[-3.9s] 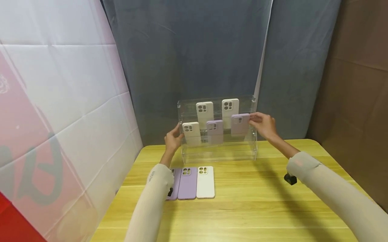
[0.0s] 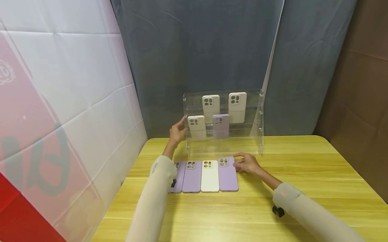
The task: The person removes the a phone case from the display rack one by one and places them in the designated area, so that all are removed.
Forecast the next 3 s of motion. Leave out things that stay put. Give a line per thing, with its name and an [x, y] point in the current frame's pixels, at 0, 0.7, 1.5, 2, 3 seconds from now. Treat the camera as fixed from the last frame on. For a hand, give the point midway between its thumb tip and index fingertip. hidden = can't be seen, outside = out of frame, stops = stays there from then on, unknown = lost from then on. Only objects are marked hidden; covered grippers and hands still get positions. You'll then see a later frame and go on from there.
right hand: [225, 160] [225, 163] [225, 155] [224, 142] [223, 123]

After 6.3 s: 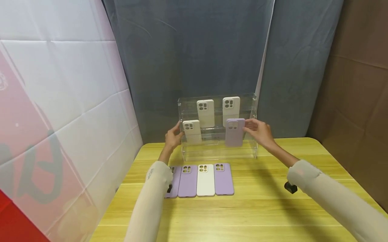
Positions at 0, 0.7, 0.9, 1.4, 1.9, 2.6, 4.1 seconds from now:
purple phone case: [235, 132] [240, 149] [240, 153] [240, 157] [241, 158] [242, 162] [241, 175]
right hand: [235, 125] [240, 139] [239, 142] [239, 147] [241, 147] [241, 150] [237, 163]

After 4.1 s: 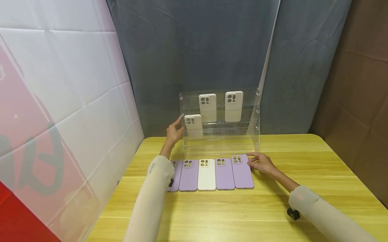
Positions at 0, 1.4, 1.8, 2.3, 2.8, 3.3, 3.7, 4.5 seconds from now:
right hand: [238, 159] [239, 162] [238, 159] [232, 152] [220, 143] [213, 132] [205, 126] [193, 122]

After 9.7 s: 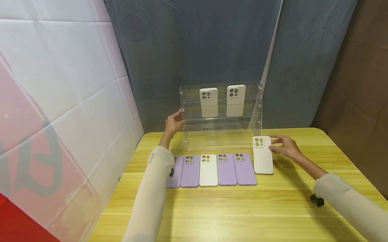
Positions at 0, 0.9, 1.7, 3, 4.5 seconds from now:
cream white phone case: [263, 155] [263, 164] [263, 168] stops
right hand: [259, 141] [257, 151] [258, 153] [250, 134] [238, 110]

